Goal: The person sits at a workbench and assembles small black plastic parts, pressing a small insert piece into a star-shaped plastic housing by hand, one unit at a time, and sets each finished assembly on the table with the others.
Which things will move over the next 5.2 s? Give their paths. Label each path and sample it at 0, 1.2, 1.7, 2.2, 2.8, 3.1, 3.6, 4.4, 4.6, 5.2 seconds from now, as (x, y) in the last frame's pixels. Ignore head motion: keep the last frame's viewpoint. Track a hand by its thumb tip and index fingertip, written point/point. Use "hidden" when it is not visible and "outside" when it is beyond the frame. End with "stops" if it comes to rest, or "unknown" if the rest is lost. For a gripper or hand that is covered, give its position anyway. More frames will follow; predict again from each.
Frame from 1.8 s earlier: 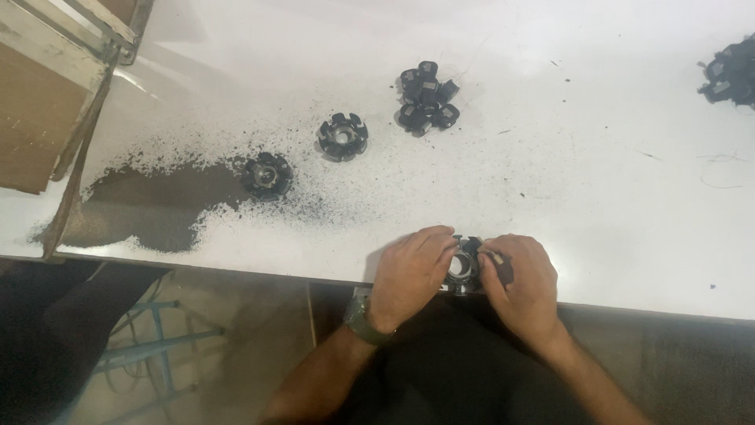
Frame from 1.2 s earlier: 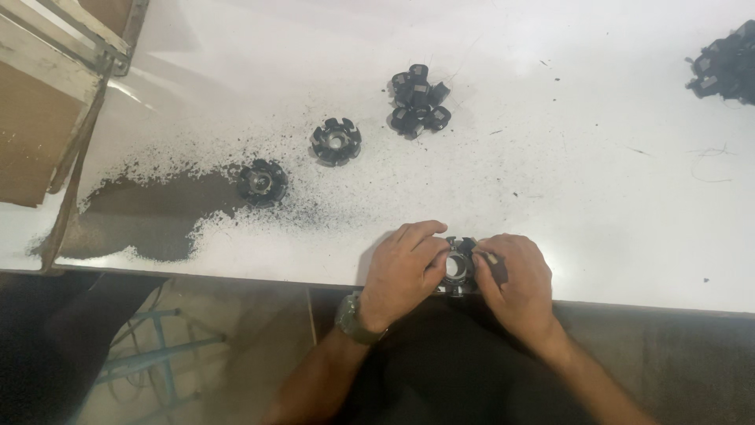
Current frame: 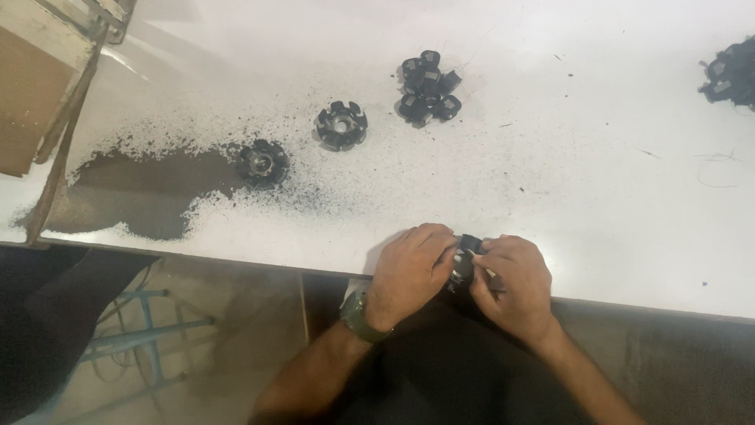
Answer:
black star-shaped housing with metal ring: (458, 263) (455, 264) (455, 264) (459, 261) (475, 233) (520, 190) stops
black star-shaped housing with metal ring: (341, 125) (341, 125) (341, 125) (341, 125) (341, 125) (341, 125) (341, 125) (367, 151) (378, 165) (446, 243)
small blade with cream handle: (483, 264) (479, 263) (479, 265) (477, 254) (479, 233) (485, 229) (480, 228) (485, 224) (485, 224) (491, 216)
left hand: (452, 250)/(451, 239) (447, 253)/(446, 245) (447, 250)/(445, 245) (443, 249)/(441, 246) (420, 229)/(422, 223) (422, 232)/(423, 226) (333, 180)/(300, 138) (384, 181)/(359, 108) (397, 196)/(368, 125) (461, 276)/(432, 221)
right hand: (478, 264)/(481, 255) (471, 264)/(476, 254) (469, 265)/(473, 255) (478, 264)/(481, 255) (462, 262)/(472, 238) (472, 255)/(477, 233) (470, 255)/(475, 238) (476, 249)/(478, 234) (477, 248)/(479, 234) (484, 240)/(482, 224)

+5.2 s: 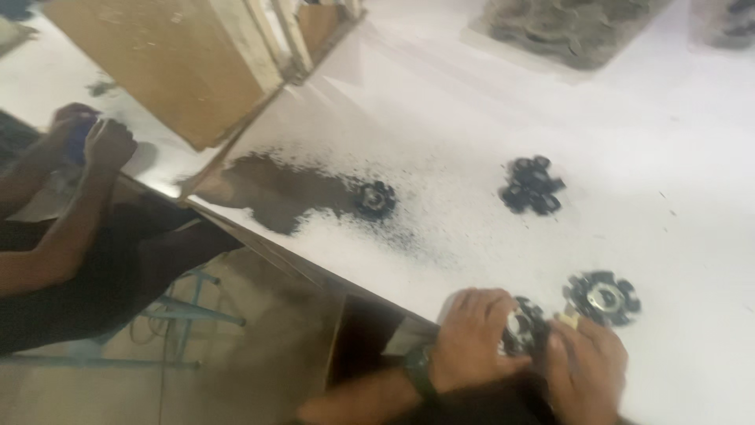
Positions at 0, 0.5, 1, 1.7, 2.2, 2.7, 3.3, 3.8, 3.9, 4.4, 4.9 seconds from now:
small blade with cream handle: (567, 319) (575, 324) (574, 356) (546, 363) (546, 360) (547, 359) (546, 357) (534, 345) (534, 345) (541, 354) (541, 352)
left hand: (526, 363)/(514, 301) (521, 342)/(515, 310) (528, 351)/(521, 327) (520, 342)/(521, 329) (517, 339)/(521, 329) (524, 340)/(520, 333) (517, 339)/(514, 332) (517, 337)/(512, 334) (517, 337)/(513, 333) (517, 335)/(515, 329) (514, 333)/(509, 329)
right hand: (554, 339)/(557, 323) (562, 345)/(564, 327) (561, 361)/(583, 352) (536, 360)/(548, 346) (535, 357)/(543, 342) (537, 356)/(545, 341) (538, 357)/(546, 345) (537, 358)/(540, 342) (537, 357)/(542, 342) (536, 354)/(542, 344) (544, 358)/(551, 350)

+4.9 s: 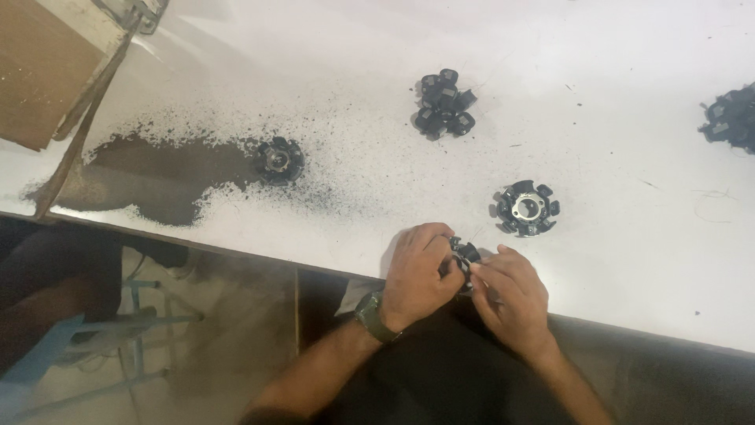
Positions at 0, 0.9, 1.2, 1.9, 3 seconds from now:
small blade with cream handle: (475, 272) (487, 235) (483, 238) (485, 241) (479, 274)
left hand: (449, 259)/(443, 257) (465, 252)/(465, 241) (442, 258)/(442, 248) (456, 249)/(456, 242) (447, 255)/(447, 248)
right hand: (479, 276)/(484, 268) (476, 266)/(485, 243) (465, 273)/(478, 245) (477, 266)/(484, 250) (470, 276)/(476, 259)

